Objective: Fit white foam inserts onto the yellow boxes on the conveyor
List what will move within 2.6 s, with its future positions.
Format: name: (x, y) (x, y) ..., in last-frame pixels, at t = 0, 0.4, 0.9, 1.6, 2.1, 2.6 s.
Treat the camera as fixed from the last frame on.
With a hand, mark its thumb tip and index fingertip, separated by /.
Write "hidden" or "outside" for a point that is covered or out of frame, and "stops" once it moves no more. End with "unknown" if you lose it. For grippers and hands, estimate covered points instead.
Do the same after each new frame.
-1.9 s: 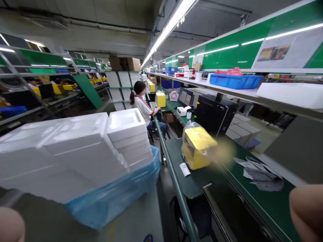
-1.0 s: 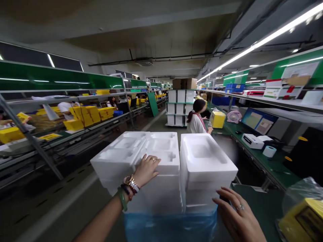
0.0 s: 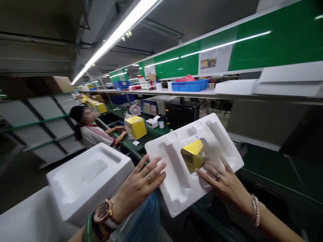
white foam insert with window: (194, 161) (266, 169) (272, 187) (225, 147) (222, 150) (219, 153)
white square-recess foam insert: (88, 178) (88, 178) hidden hidden (96, 173) (125, 151)
left hand: (155, 177)/(165, 176) (202, 192)/(201, 189) (247, 195)/(243, 183) (200, 159)/(207, 164) (144, 167)/(143, 160) (151, 167)/(148, 157)
right hand: (212, 177)/(196, 170) (272, 166)/(264, 162) (306, 187)/(277, 181) (218, 157)/(217, 146) unknown

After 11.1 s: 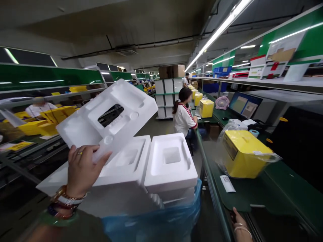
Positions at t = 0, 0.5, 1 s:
white foam insert with window: (108, 121) (206, 153) hidden
left hand: (110, 156)/(99, 151) (184, 214)/(178, 211) unknown
right hand: (231, 206)/(232, 211) outside unknown

